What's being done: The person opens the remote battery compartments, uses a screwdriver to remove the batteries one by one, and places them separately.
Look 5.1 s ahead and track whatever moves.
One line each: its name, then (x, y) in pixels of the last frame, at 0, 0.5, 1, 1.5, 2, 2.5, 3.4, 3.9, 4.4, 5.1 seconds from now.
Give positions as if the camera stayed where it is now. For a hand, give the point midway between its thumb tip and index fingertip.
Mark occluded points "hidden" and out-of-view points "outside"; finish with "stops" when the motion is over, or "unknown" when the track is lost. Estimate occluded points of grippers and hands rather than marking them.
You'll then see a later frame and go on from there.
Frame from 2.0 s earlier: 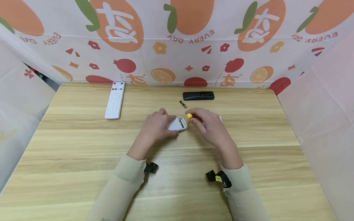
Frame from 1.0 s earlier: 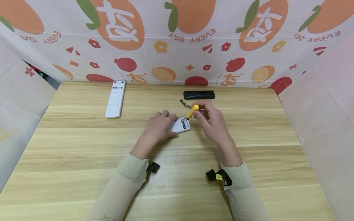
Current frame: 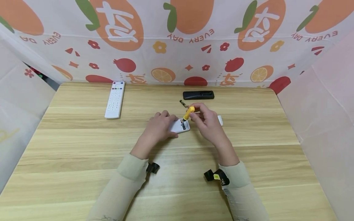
yellow-handled screwdriver: (188, 115) (190, 115) (195, 115) (194, 115) (193, 114) (191, 115) (185, 116) (179, 125) (175, 130) (216, 104)
black and gold battery: (183, 125) (183, 125) (183, 125) (183, 125) (183, 125) (183, 125) (183, 124) (185, 126) (189, 116) (192, 117)
right hand: (180, 111) (184, 110) (192, 109) (191, 110) (190, 109) (184, 111) (174, 116) (166, 125) (164, 132) (206, 99)

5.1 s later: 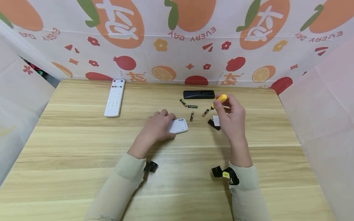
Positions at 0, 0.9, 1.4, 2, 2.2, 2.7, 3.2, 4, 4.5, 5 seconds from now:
yellow-handled screwdriver: (216, 104) (231, 114) (240, 123) stops
short white remote: (173, 126) (162, 91) stops
long white remote with colored buttons: (114, 98) (114, 98) (114, 98) (114, 98) (114, 98) (114, 99) (145, 103) (186, 111) (181, 122) (181, 128)
narrow white battery cover: hidden hidden hidden hidden hidden hidden (150, 120) (195, 124) (196, 127) (199, 131)
left hand: (166, 127) (159, 92) (158, 94) (128, 93) (117, 97) (109, 95) (132, 96) (172, 105) (181, 124) (177, 130)
right hand: (206, 99) (219, 102) (227, 108) (225, 112) (225, 112) (225, 112) (213, 102) (182, 114) (182, 124) (182, 123)

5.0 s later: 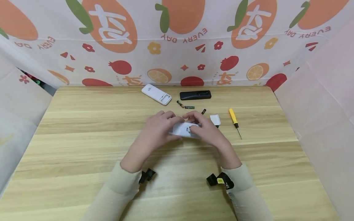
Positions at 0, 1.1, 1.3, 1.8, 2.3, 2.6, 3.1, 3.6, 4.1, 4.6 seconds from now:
yellow-handled screwdriver: (235, 122) (235, 122) (235, 122) (233, 121) (199, 116) (189, 117) (185, 118) (193, 121) (195, 120) (193, 125)
narrow white battery cover: (193, 129) (222, 121) stops
left hand: (173, 130) (167, 134) stops
right hand: (178, 123) (218, 129) (220, 124) (224, 114) (195, 107) (185, 111) (179, 117) (181, 120) (181, 122) (180, 128)

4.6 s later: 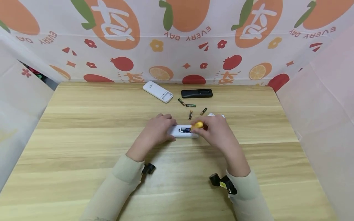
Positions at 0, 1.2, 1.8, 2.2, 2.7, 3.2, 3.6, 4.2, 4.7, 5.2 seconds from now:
black and silver battery: (186, 129) (186, 127) (185, 125) (178, 113) (181, 107) stops
right hand: (182, 127) (183, 136) (186, 129) (183, 130) (184, 123) (183, 121) (183, 121) (180, 122) (178, 124) (178, 128)

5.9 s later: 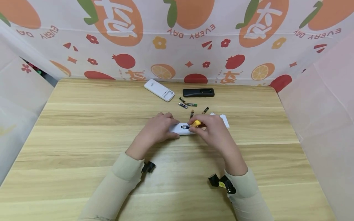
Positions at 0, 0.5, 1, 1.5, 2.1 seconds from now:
yellow-handled screwdriver: (194, 125) (197, 123) (204, 119) (210, 114) (225, 120)
long white remote with colored buttons: (176, 129) (177, 129) (177, 129) (174, 132) (137, 107)
black and silver battery: (187, 127) (189, 122) stops
left hand: (170, 130) (171, 129) (170, 131) (167, 133) (129, 109)
right hand: (180, 127) (183, 125) (190, 120) (200, 107) (215, 106)

